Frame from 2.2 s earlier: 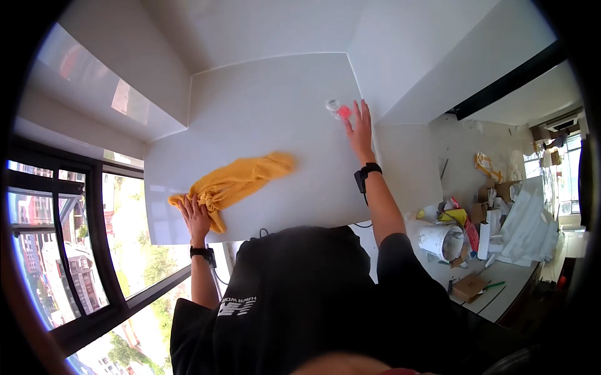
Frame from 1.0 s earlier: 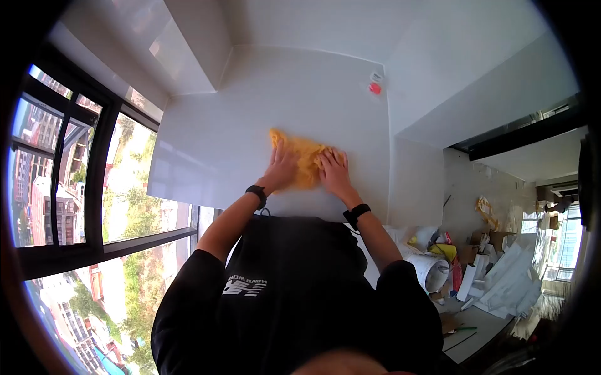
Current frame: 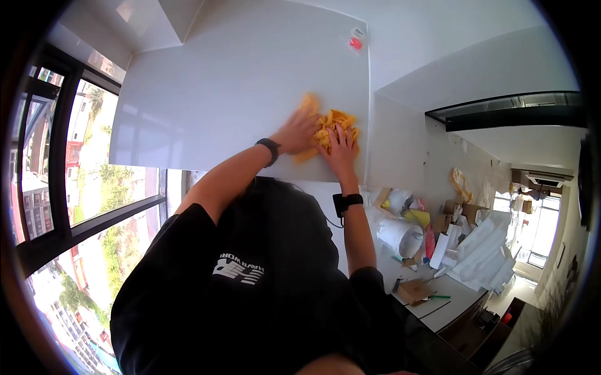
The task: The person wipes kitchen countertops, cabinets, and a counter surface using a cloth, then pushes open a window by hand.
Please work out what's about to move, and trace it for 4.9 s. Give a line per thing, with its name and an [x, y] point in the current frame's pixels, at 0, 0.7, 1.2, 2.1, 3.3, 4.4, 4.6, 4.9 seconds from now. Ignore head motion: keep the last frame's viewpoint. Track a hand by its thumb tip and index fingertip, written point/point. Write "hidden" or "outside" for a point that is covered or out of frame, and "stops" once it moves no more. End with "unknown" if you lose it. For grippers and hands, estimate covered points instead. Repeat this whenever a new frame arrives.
yellow cloth: [329, 127] [301, 156] [257, 164] [401, 172] [395, 110] [412, 152] [414, 137] [414, 120]
left hand: [317, 145]/[319, 125] [285, 169]/[291, 154] [243, 183]/[249, 175] [388, 183]/[394, 172] [388, 122]/[386, 106] [403, 172]/[403, 156] [407, 156]/[407, 140] [412, 140]/[408, 123]
right hand: [318, 146]/[329, 129] [294, 174]/[306, 158] [262, 187]/[263, 172] [393, 188]/[403, 174] [390, 125]/[394, 108] [405, 172]/[410, 154] [408, 154]/[414, 139] [410, 136]/[416, 123]

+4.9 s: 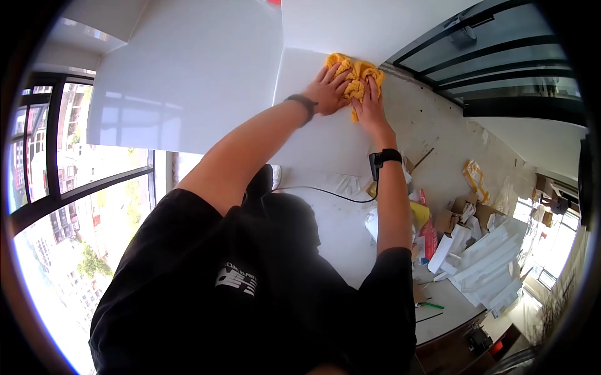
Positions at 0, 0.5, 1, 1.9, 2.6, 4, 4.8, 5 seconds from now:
yellow cloth: [356, 75] [358, 76] [343, 146] [318, 62] [302, 119] [187, 122] [164, 119] [188, 122]
left hand: [349, 101]/[347, 80] [352, 98]/[348, 76] [322, 172]/[331, 150] [303, 83]/[304, 64] [284, 146]/[282, 137] [173, 141]/[176, 127] [158, 135]/[156, 118] [176, 141]/[178, 123]
right hand: [352, 97]/[362, 79] [353, 95]/[368, 77] [328, 173]/[346, 151] [311, 85]/[322, 61] [297, 145]/[305, 118] [195, 141]/[191, 121] [170, 139]/[171, 120] [193, 145]/[197, 126]

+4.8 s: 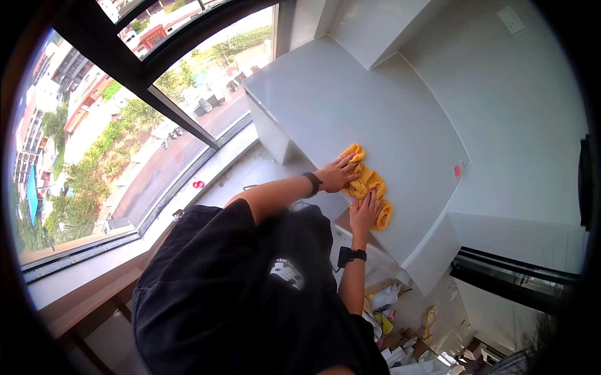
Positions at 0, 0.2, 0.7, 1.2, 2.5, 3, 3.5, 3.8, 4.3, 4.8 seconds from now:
yellow cloth: [367, 184] [382, 206] [365, 164] [303, 115] [299, 92] [309, 90] [319, 84] [328, 82] [337, 78] [337, 77]
left hand: [348, 186]/[360, 175] [363, 208]/[374, 198] [343, 171]/[350, 157] [287, 123]/[287, 103] [272, 105]/[274, 84] [276, 97]/[281, 76] [295, 90]/[304, 73] [308, 87]/[316, 71] [321, 79]/[329, 66] [321, 77]/[328, 67]
right hand: [355, 199]/[368, 189] [366, 220]/[381, 212] [354, 183]/[366, 168] [298, 141]/[306, 121] [291, 110]/[297, 91] [292, 103]/[300, 92] [311, 95]/[320, 86] [320, 90]/[331, 83] [328, 90]/[339, 86] [330, 89]/[342, 84]

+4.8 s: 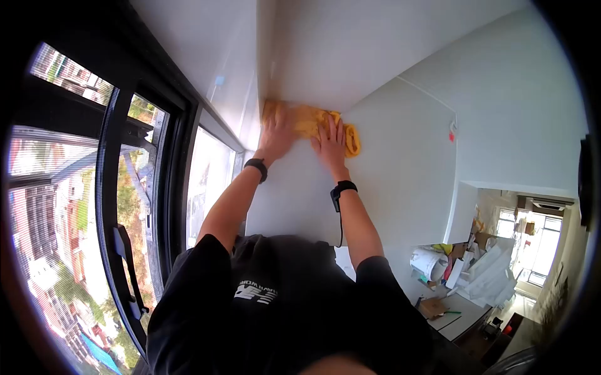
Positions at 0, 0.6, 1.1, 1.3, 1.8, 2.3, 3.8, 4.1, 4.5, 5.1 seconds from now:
yellow cloth: [311, 122] [335, 167] [360, 204] [335, 194] [267, 200] [267, 214] [297, 151] [286, 160] [284, 217] [326, 188]
left hand: [296, 135]/[293, 117] [314, 185]/[324, 171] [333, 223]/[343, 216] [302, 203]/[308, 194] [249, 219]/[249, 209] [249, 229]/[244, 218] [281, 161]/[264, 138] [276, 167]/[275, 159] [273, 227]/[268, 213] [172, 260]/[162, 249]
right hand: [312, 139]/[319, 124] [341, 191]/[362, 180] [366, 212]/[385, 207] [341, 195]/[359, 182] [266, 221]/[260, 206] [269, 241]/[262, 224] [305, 157]/[309, 146] [286, 181]/[284, 162] [287, 218]/[281, 199] [341, 190]/[343, 178]

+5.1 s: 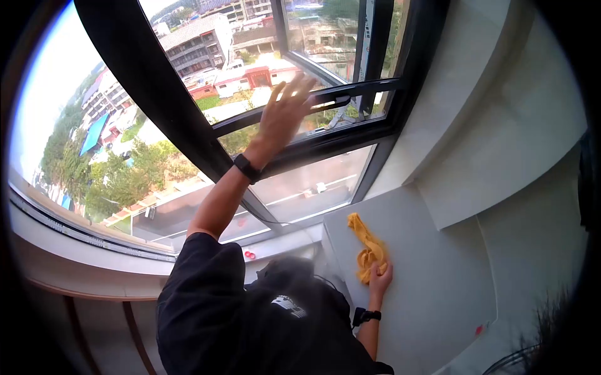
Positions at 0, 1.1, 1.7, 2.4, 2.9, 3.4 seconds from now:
yellow cloth: [369, 249] [371, 251] [372, 252] [372, 253] [371, 254] [387, 294]
black-framed sliding window screen: [277, 42] outside hidden hidden hidden hidden
left hand: [303, 109]/[313, 98] [280, 5]/outside unknown

